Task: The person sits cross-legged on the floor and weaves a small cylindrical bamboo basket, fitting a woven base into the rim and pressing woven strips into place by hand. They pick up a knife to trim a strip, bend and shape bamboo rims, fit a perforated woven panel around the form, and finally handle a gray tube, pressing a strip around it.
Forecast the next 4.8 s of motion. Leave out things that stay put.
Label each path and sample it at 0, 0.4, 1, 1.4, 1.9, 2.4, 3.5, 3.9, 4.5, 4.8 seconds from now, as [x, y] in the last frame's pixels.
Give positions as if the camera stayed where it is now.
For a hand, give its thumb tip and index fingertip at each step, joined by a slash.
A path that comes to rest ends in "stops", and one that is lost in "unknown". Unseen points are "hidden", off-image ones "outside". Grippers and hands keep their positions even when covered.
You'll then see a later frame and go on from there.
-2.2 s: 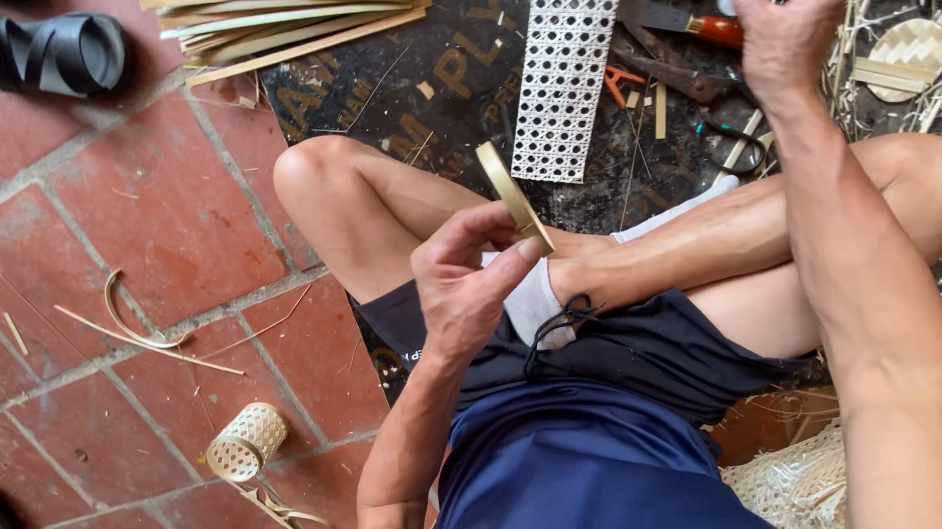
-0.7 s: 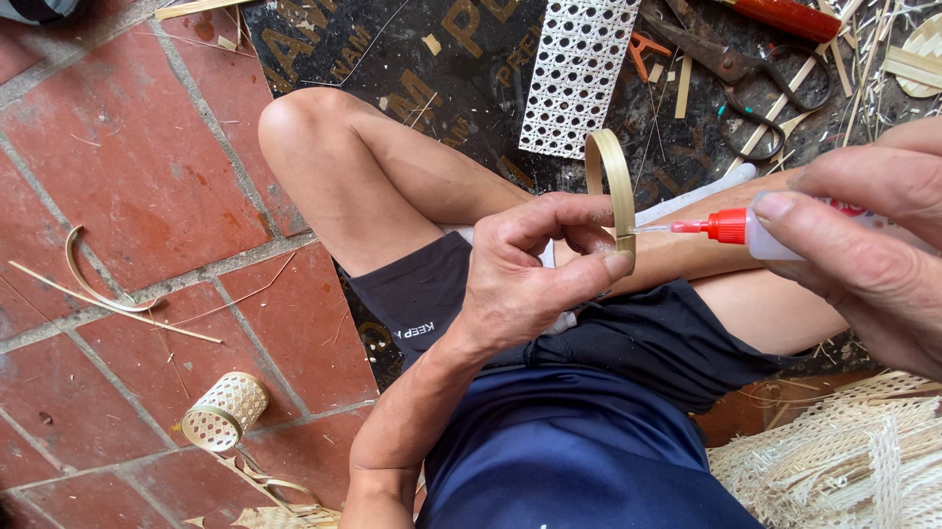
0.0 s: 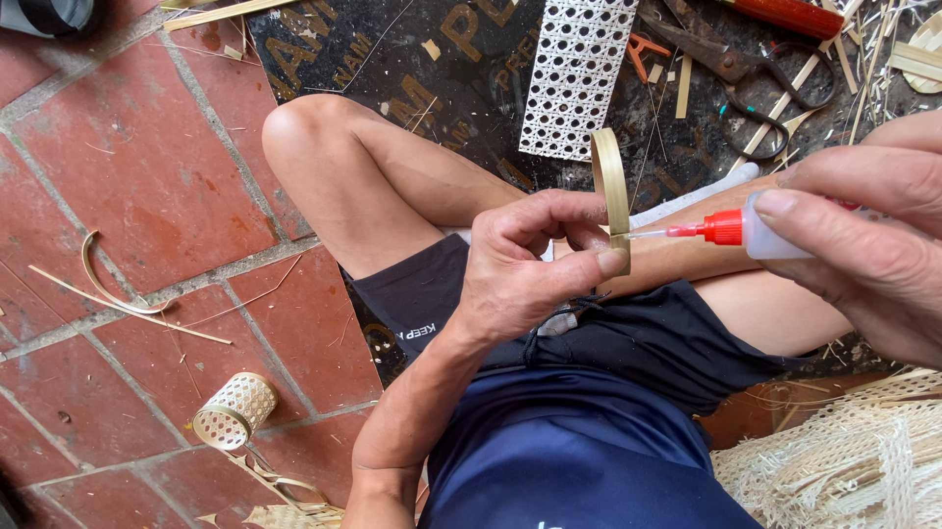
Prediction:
bamboo ring: [611, 197] [559, 182] [539, 163] [543, 154] [577, 190] [590, 196] [610, 286] [577, 261] [515, 194] [490, 163]
glue bottle with red cap: [780, 226] hidden hidden hidden hidden hidden hidden hidden outside outside
orange clip: [643, 54] [643, 54] [643, 54] [646, 68] [626, 241] [624, 248] [605, 205] [548, 182] [483, 124] [464, 92]
left hand: [613, 259]/[614, 211] [562, 241]/[558, 198] [533, 214]/[528, 178] [549, 212]/[546, 173] [576, 251]/[587, 219] [581, 261]/[597, 226] [599, 246]/[611, 211] [559, 214]/[558, 190] [506, 162]/[504, 142] [488, 139]/[485, 124]
right hand: [759, 257]/[766, 208] [880, 66]/outside outside [655, 83]/[675, 72] [663, 247]/[640, 216] [659, 255]/[635, 226] [623, 166]/[588, 191] [580, 210]/[589, 201] [536, 156]/[536, 140] [512, 126]/[516, 113]

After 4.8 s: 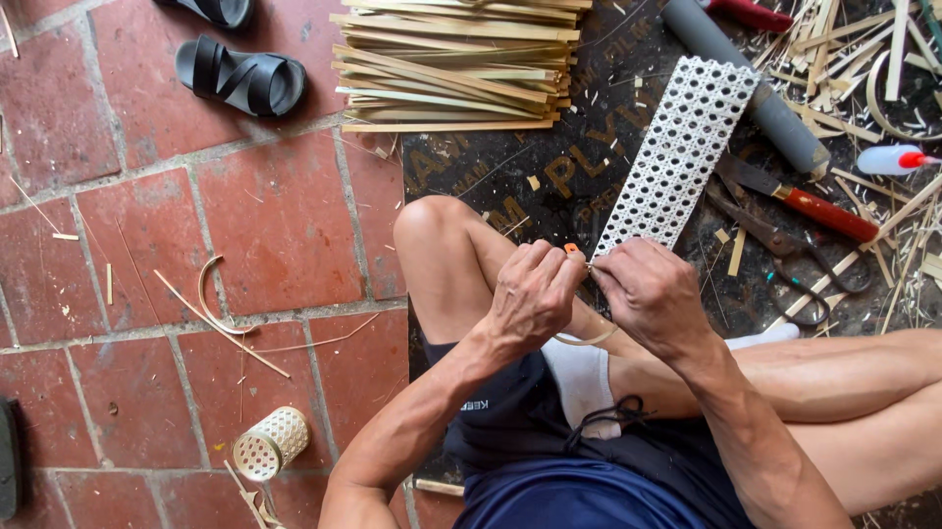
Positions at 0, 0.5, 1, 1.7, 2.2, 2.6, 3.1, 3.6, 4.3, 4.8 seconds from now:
bamboo ring: [580, 304] hidden hidden hidden hidden hidden outside stops
orange clip: [571, 250] hidden hidden hidden hidden hidden outside stops
teal clip: hidden outside outside [628, 188] [656, 277] [776, 244] [735, 278] [758, 260] hidden hidden
thin bamboo ring: hidden outside outside [578, 183] [633, 246] [582, 212] [573, 228] stops
tan bamboo ring: hidden hidden hidden hidden hidden hidden hidden outside [592, 415] [554, 221]
greenish bamboo ring: hidden hidden hidden hidden hidden hidden hidden outside [593, 422] [554, 228]
yellow clips: hidden outside outside outside outside outside outside outside [623, 426] hidden
left hand: [574, 278]/[575, 267] outside outside [546, 183]/[550, 167] [622, 279]/[630, 260] [611, 233]/[588, 227] outside outside [567, 427]/[569, 414] [553, 259]/[554, 255]
right hand: [595, 272]/[600, 264] [654, 253]/[653, 243] [653, 250]/[652, 241] [682, 239]/[708, 207] [655, 301]/[661, 273] [776, 243]/[781, 232] [730, 244]/[725, 241] [734, 234]/[730, 220] [623, 393]/[617, 375] unknown

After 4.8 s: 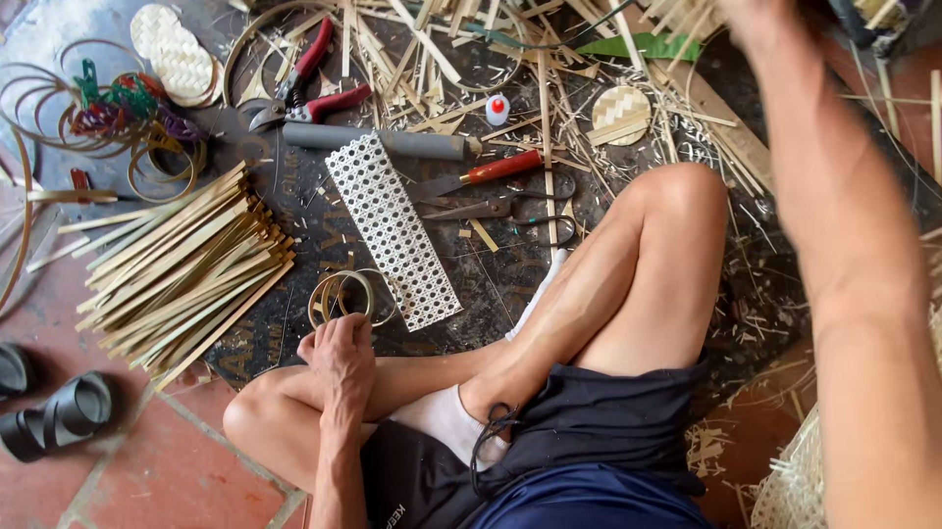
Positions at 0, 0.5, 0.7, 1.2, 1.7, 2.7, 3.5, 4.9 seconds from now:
perforated woven bamboo panel: [393, 231] [393, 231] [393, 231] [429, 254] [411, 302] [448, 312] [414, 326] [250, 413]
tan bamboo ring: [340, 298] [340, 280] [329, 265] [322, 259] stops
greenish bamboo ring: [343, 303] [344, 282] [332, 268] [323, 262] stops
left hand: [365, 322]/[361, 320] [380, 311]/[367, 292] [355, 283]/[356, 282] [364, 269]/[360, 249] [363, 261]/[344, 235] [418, 362]/[410, 320] [404, 354]/[415, 347] [277, 445]/[276, 437]

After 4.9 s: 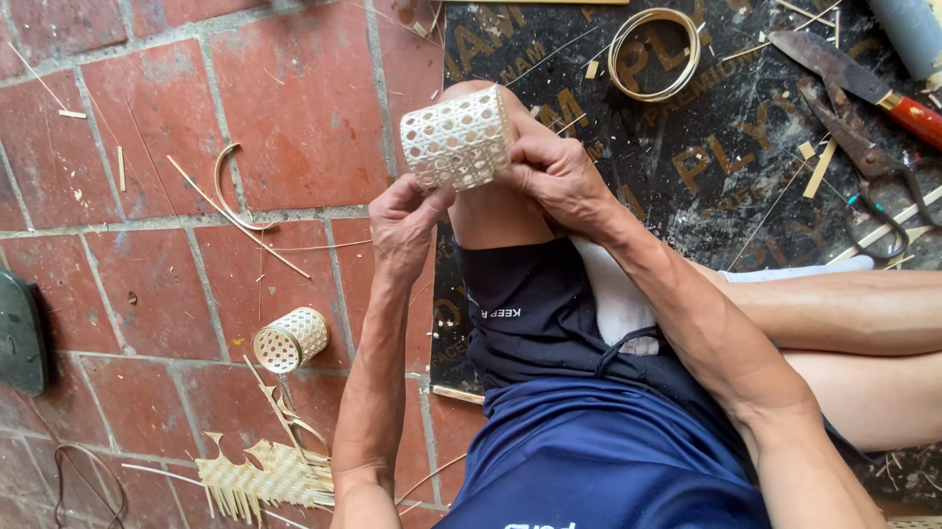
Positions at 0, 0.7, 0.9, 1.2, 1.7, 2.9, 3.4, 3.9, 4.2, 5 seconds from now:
perforated woven bamboo panel: [456, 140] [450, 179] [466, 154] [678, 172] [763, 171] [617, 172] [605, 176] [598, 154] [591, 177] [602, 184]
tan bamboo ring: [653, 53] [653, 53] [653, 53] [653, 53] [653, 53] [636, 157] [609, 170] [605, 137] [593, 174] [595, 191]
left hand: [449, 190]/[449, 181] [453, 220]/[448, 207] [461, 208]/[435, 178] [653, 257]/[645, 130] [739, 210]/[733, 110] [643, 222]/[603, 122] [624, 229]/[588, 125] [618, 190]/[580, 102] [601, 243]/[570, 131] [600, 255]/[579, 138]
right hand: [505, 172]/[502, 175] [494, 199]/[489, 192] [515, 182]/[514, 173] [667, 211]/[680, 196] [737, 194]/[759, 184] [634, 216]/[651, 192] [678, 132]/[675, 117] [635, 186]/[661, 142] [625, 242]/[680, 116] [606, 235]/[656, 110]

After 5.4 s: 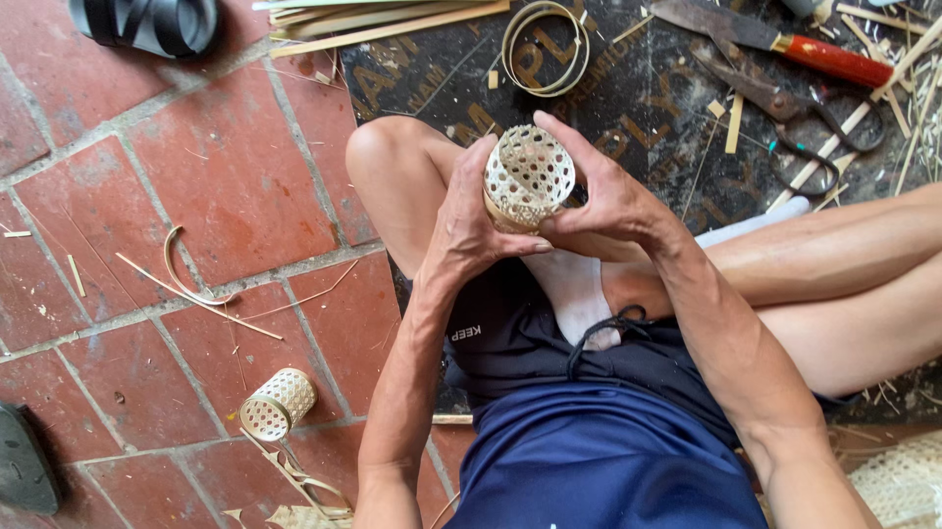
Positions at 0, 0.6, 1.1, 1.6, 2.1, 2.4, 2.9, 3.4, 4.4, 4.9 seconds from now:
perforated woven bamboo panel: [528, 178] [536, 175] [538, 170] [540, 167] [538, 177] [589, 164] [660, 158] [661, 166] [617, 174] [616, 216]
thin bamboo ring: [548, 51] [548, 51] [611, 41] [609, 57] stops
tan bamboo ring: [525, 191] [530, 192] [531, 188] [525, 176] [527, 185] [581, 171] [660, 161] [661, 169] [625, 184] [627, 256]
greenish bamboo ring: [543, 46] [542, 44] [617, 29] [560, 156] [543, 168] [596, 156] [658, 155] [656, 162] [598, 148] [610, 185]
left hand: [544, 245]/[491, 140] [544, 223]/[507, 137] [546, 222]/[502, 126] [552, 220]/[506, 126] [551, 224]/[512, 138] [597, 228]/[568, 126] [612, 178]/[619, 123] [616, 162]/[617, 134] [582, 171]/[579, 187] [590, 189]/[581, 210]
right hand: [545, 229]/[542, 114] [586, 25]/[593, 29] outside/[661, 31] [579, 114]/[578, 111] [554, 121]/[554, 118] [616, 111]/[613, 101] [680, 118]/[685, 108] [728, 138]/[731, 122] [673, 206]/[682, 146] [652, 259]/[656, 220]

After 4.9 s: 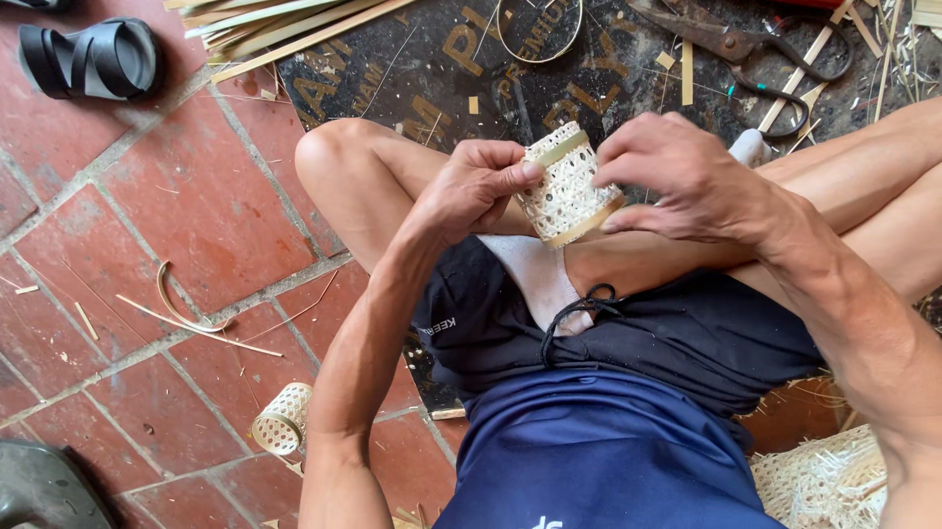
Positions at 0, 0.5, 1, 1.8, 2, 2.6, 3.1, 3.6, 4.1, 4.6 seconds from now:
perforated woven bamboo panel: [568, 184] [582, 122] [585, 132] [576, 134] [576, 133] [578, 133] [543, 105] [538, 100] [576, 128] [583, 128]
tan bamboo ring: [586, 223] [585, 126] [590, 135] hidden hidden hidden [587, 117] [589, 109] hidden hidden
greenish bamboo ring: [556, 151] [578, 121] [581, 131] [572, 130] [572, 128] [574, 131] [507, 89] [507, 88] [574, 126] [580, 126]
left hand: [537, 159]/[534, 183] [588, 176]/[594, 155] [549, 147]/[540, 139] [549, 161]/[521, 74] [563, 164]/[531, 99] [582, 179]/[578, 170] [519, 124]/[520, 108] [542, 126]/[530, 121] [597, 170]/[590, 169] [600, 179]/[596, 171]
right hand: [611, 223]/[607, 181] [639, 111]/[643, 97] [632, 129]/[634, 123] [596, 83]/[601, 78] [593, 101]/[607, 62] [612, 165]/[619, 150] [607, 127]/[606, 105] [581, 135]/[582, 134] [602, 101]/[629, 106] [592, 86]/[625, 84]

